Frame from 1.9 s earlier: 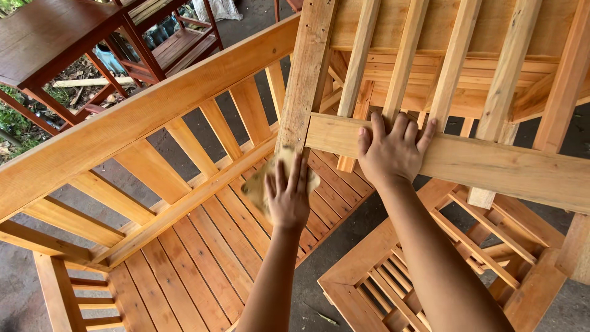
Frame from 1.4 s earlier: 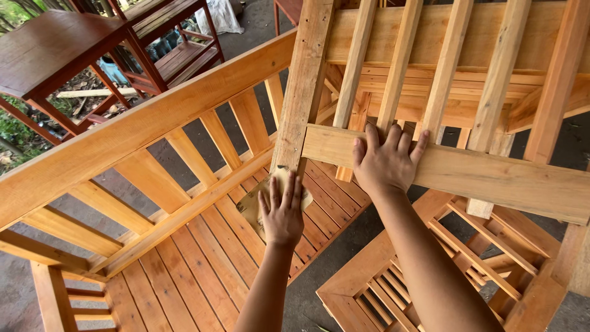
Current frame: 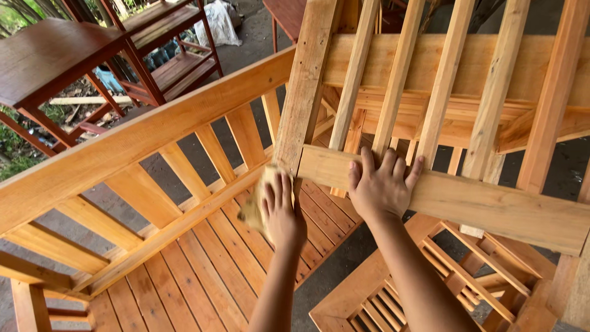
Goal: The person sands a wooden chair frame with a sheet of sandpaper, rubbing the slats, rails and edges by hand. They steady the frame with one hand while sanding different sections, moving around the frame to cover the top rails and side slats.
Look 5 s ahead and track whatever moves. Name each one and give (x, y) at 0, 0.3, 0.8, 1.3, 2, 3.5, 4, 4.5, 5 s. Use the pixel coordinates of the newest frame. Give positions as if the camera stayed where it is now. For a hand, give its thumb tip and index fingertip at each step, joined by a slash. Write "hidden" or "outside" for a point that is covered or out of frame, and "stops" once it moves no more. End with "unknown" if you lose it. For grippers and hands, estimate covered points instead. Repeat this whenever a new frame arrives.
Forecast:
tan sandpaper sheet: (264, 199) (265, 180) (269, 190) (297, 157) (293, 151) (278, 194) (275, 201) (265, 194) (267, 179)
left hand: (292, 187)/(283, 164) (283, 171)/(274, 154) (291, 177)/(283, 158) (312, 178)/(289, 151) (302, 157)/(284, 142) (306, 195)/(300, 171) (301, 193)/(296, 171) (289, 175)/(276, 158) (287, 164)/(280, 146)
right hand: (355, 163)/(368, 150) (356, 164)/(370, 151) (364, 169)/(378, 160) (375, 169)/(388, 165) (375, 166)/(387, 164) (374, 166)/(386, 163) (367, 164)/(382, 158) (358, 162)/(375, 155) (358, 162)/(375, 155)

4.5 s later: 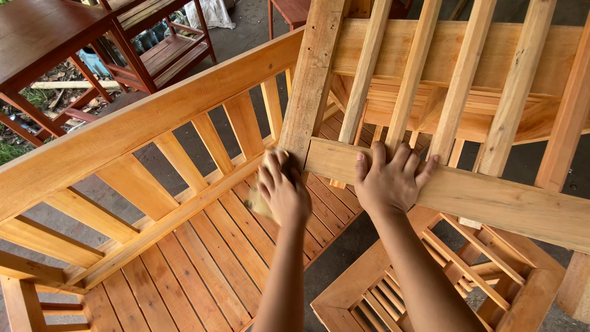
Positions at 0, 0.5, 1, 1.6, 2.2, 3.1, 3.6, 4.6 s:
tan sandpaper sheet: (266, 186) (268, 171) (269, 169) (276, 186) (284, 159) (282, 157) (281, 154) (280, 145)
left hand: (291, 167)/(277, 149) (289, 156)/(281, 137) (295, 156)/(284, 142) (300, 176)/(294, 156) (312, 152)/(307, 130) (312, 147)/(307, 125) (311, 144)/(307, 122) (308, 137)/(306, 114)

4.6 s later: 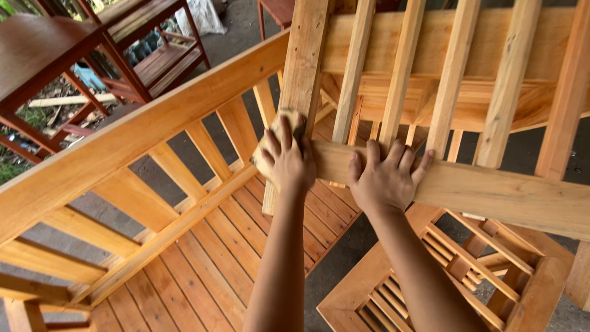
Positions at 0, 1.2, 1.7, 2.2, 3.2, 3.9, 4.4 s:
tan sandpaper sheet: (277, 148) (297, 171) (283, 159) (274, 163) (304, 171) (322, 174) (308, 161)
left hand: (304, 138)/(300, 114) (332, 163)/(325, 136) (304, 164)/(305, 134) (300, 167)/(295, 144) (329, 170)/(314, 148) (342, 167)/(324, 146) (330, 172)/(307, 148)
right hand: (357, 154)/(375, 146) (356, 154)/(374, 145) (356, 150)/(374, 143) (359, 148)/(377, 145) (356, 151)/(368, 137) (375, 167)/(384, 146) (374, 166)/(384, 145)

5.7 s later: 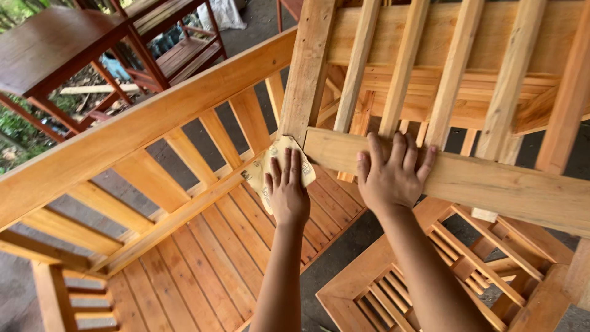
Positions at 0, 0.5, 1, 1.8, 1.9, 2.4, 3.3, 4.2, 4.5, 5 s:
tan sandpaper sheet: (278, 171) (277, 205) (279, 190) (278, 198) (281, 185) (283, 190) (277, 149) (304, 119) (289, 172) (287, 171)
left hand: (297, 181)/(294, 154) (299, 197)/(301, 171) (303, 192)/(303, 165) (299, 199)/(299, 170) (301, 194)/(300, 166) (300, 194)/(299, 166) (306, 154)/(303, 130) (325, 125)/(323, 100) (315, 182)/(314, 158) (323, 180)/(321, 150)
right hand: (363, 152)/(375, 134) (364, 149)/(377, 132) (364, 148)/(379, 133) (364, 148)/(378, 132) (366, 147)/(379, 132) (365, 149)/(379, 133) (368, 155)/(381, 137) (350, 151)/(381, 126) stops

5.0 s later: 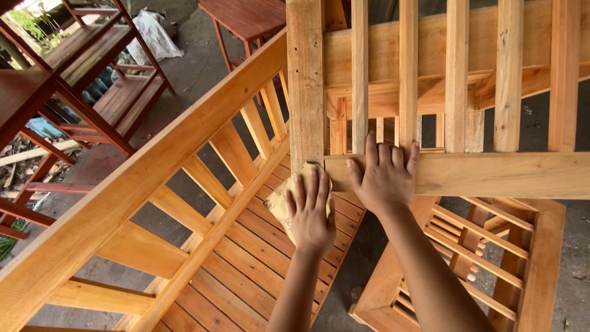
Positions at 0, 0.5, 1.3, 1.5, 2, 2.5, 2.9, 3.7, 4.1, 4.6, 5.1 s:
tan sandpaper sheet: (295, 197) (295, 196) (291, 149) (290, 144) (289, 136) (292, 126) (291, 148) (289, 115) (302, 114) (297, 161) (299, 161)
left hand: (332, 197)/(323, 168) (329, 194)/(315, 164) (319, 142)/(313, 116) (326, 147)/(319, 117) (324, 138)/(318, 111) (326, 125)/(324, 101) (324, 145)/(322, 120) (319, 114)/(299, 90) (321, 127)/(314, 102) (326, 163)/(303, 138) (328, 168)/(312, 139)
right hand: (350, 162)/(374, 132) (350, 163)/(374, 135) (349, 165)/(374, 136) (351, 165)/(375, 138) (350, 164)/(373, 139) (349, 165)/(371, 138) (347, 167)/(370, 141) (349, 168)/(371, 143) (350, 168)/(373, 144) (335, 159)/(355, 124) (338, 157)/(357, 124)

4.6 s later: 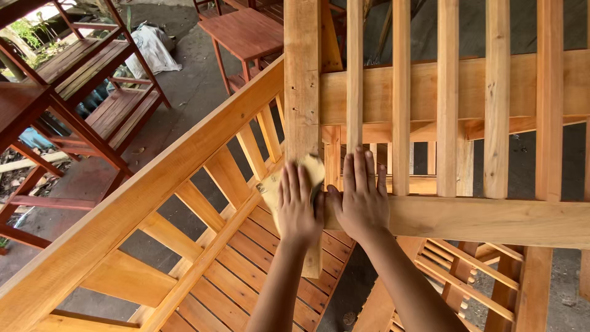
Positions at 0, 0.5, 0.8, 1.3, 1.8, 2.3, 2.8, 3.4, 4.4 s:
tan sandpaper sheet: (290, 187) (293, 187) (287, 128) (289, 127) (288, 140) (291, 128) (286, 154) (287, 143) (285, 151)
left hand: (319, 191)/(298, 165) (322, 195)/(306, 166) (319, 130)/(300, 104) (321, 126)/(305, 97) (327, 135)/(322, 103) (322, 124)/(314, 96) (323, 152)/(318, 122) (329, 141)/(328, 113) (323, 154)/(318, 121)
right hand: (328, 187)/(349, 153) (331, 184)/(351, 152) (333, 178)/(354, 144) (346, 169)/(366, 139) (347, 162)/(364, 134) (344, 164)/(363, 135) stops

